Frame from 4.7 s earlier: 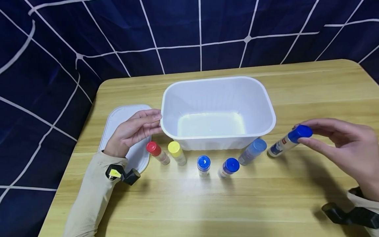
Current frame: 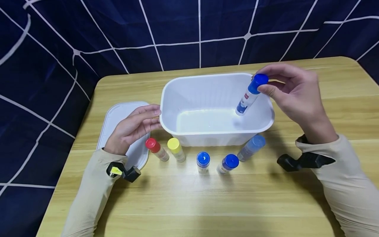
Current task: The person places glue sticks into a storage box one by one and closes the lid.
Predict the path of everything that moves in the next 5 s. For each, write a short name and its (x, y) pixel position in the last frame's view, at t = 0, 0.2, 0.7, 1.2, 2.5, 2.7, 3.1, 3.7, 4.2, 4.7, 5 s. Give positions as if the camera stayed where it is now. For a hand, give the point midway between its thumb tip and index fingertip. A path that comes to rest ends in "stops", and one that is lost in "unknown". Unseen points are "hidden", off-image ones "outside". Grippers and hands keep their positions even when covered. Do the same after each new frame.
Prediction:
white glue stick with blue cap: hidden (249, 95) (245, 97) (240, 100) stops

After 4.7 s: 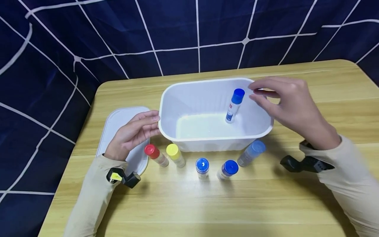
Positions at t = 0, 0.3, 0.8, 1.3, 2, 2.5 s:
right hand: (259, 94) (286, 107) (293, 138) (284, 147) (260, 157) (265, 153)

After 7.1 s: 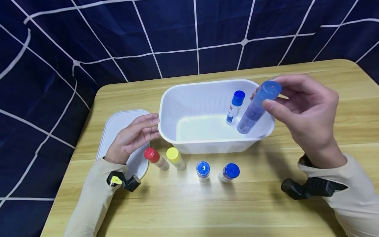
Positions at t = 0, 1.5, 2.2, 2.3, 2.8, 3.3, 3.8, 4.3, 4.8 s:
translucent light blue glue stick: (258, 108) (249, 116) (247, 118) (247, 119) (242, 122) (239, 125) (240, 124) stops
right hand: (276, 93) (265, 106) (259, 110) (258, 110) (249, 113) (248, 118) (249, 116) (260, 112) (269, 128)

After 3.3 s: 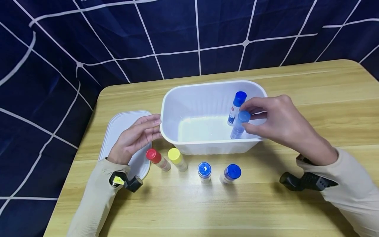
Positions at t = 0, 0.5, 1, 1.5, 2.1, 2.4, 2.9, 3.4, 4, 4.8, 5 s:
white glue stick with blue cap: (231, 174) (231, 174) (231, 174) (231, 174) (231, 174) (231, 174) (231, 174) (229, 173) (236, 169) (245, 145) (246, 138)
right hand: (248, 119) (250, 117) (261, 113) (269, 130) (254, 158) (244, 171) (233, 179) (233, 177) (243, 169) (263, 141) (265, 132)

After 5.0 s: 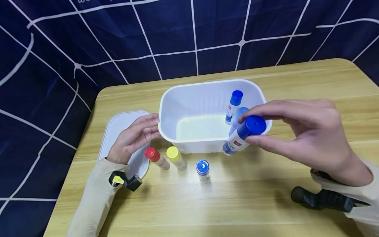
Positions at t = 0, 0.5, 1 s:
white glue stick with blue cap: (244, 135) (239, 126) (238, 113)
right hand: (262, 129) (258, 114) (257, 101)

